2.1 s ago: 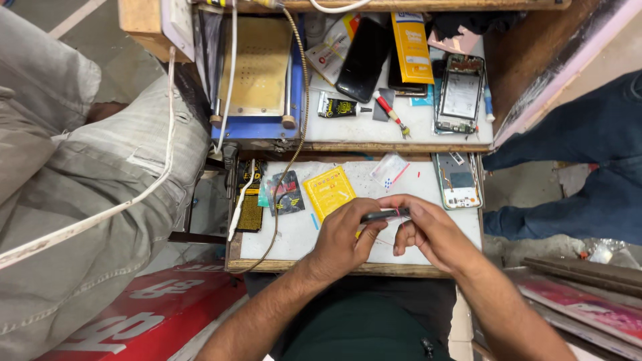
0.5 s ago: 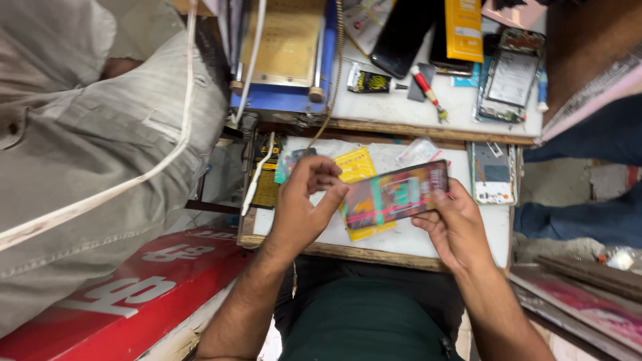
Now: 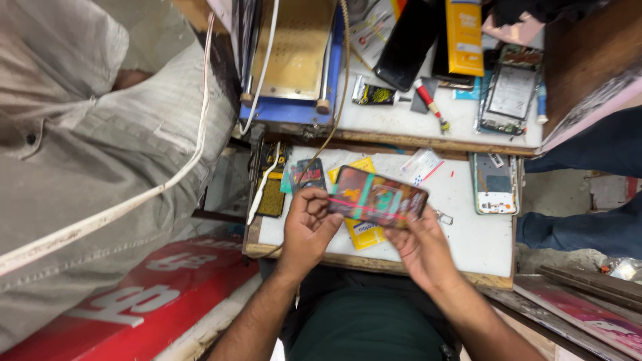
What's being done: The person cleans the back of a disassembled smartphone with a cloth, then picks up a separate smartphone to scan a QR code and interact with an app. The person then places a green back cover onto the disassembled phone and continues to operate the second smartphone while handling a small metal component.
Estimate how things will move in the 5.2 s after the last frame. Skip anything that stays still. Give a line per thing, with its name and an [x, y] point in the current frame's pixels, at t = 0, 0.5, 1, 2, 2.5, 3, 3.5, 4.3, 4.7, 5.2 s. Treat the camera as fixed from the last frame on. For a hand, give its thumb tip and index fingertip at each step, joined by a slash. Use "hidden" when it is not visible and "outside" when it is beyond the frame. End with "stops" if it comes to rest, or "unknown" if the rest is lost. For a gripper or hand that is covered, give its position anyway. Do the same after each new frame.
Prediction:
smartphone with colorful screen: [378, 199] [348, 216] [354, 213] [354, 213] [356, 214] [355, 215] [354, 212] [370, 239] [336, 256] [368, 225]
left hand: [340, 218]/[328, 193] [349, 199]/[345, 186] [350, 201]/[345, 182] [350, 202]/[344, 182] [350, 204]/[344, 184] [350, 205]/[344, 184] [348, 203]/[343, 183] [371, 223]/[374, 204] [328, 239]/[338, 215] [373, 225]/[372, 205]
right hand: [407, 218]/[401, 199] [431, 156]/[422, 158] [498, 45]/[517, 26] outside outside [414, 168]/[413, 157] [415, 191]/[411, 174] [388, 213]/[394, 205] [408, 217]/[404, 201] [403, 229]/[406, 182]

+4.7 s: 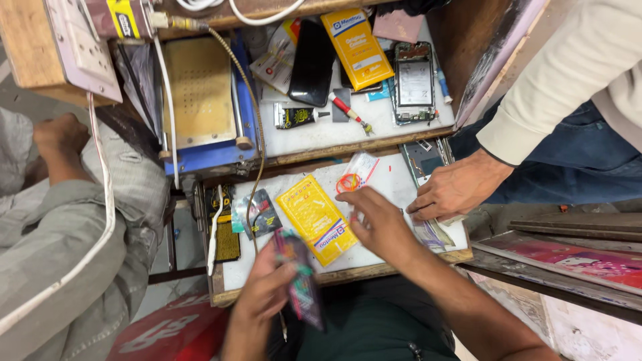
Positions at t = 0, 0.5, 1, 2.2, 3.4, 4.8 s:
smartphone with colorful screen: [300, 279] [322, 239] [255, 212] [341, 258] [300, 231] [307, 254]
pink rubber band: hidden [359, 212] [278, 222] [357, 244] [299, 239] [315, 253]
left hand: [287, 265]/[293, 238] [326, 238]/[322, 219] [239, 204]/[229, 177] [348, 254]/[340, 236] [278, 232]/[265, 213] [306, 247]/[302, 221]
right hand: [360, 220]/[351, 206] [351, 235]/[341, 190] [348, 274]/[349, 280] [366, 221]/[364, 226] [328, 251]/[323, 224] [369, 197]/[374, 191]

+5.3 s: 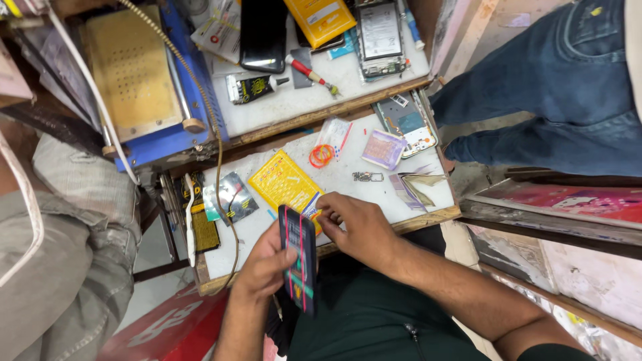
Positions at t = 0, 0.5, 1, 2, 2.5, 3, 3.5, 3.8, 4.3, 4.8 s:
smartphone with colorful screen: [299, 259] [296, 254] [315, 266] [275, 229] [306, 215] [334, 203] [325, 223] [318, 226] [313, 225] [331, 262]
pink rubber band: [302, 259] [300, 254] [320, 271] [286, 229] [306, 227] [324, 226] [341, 226] [338, 225] [334, 224] [344, 267]
orange rubber band: [318, 215] [316, 216] [314, 213] [310, 206] [319, 209] [328, 211] [337, 213] [344, 218] [343, 215] [350, 251]
left hand: [294, 251]/[308, 222] [293, 243]/[301, 217] [320, 257]/[321, 234] [281, 224]/[276, 210] [313, 220]/[315, 208] [326, 232]/[321, 213] [317, 236]/[322, 213] [321, 238]/[326, 214] [318, 235]/[320, 213] [331, 269]/[331, 252]
right hand: [320, 219]/[322, 204] [319, 223]/[319, 201] [365, 234]/[354, 230] [382, 196]/[371, 201] [322, 209]/[315, 197] [332, 225]/[326, 209] [343, 196]/[341, 198] [343, 167]/[340, 197] [339, 159]/[344, 194] [328, 215]/[340, 233]

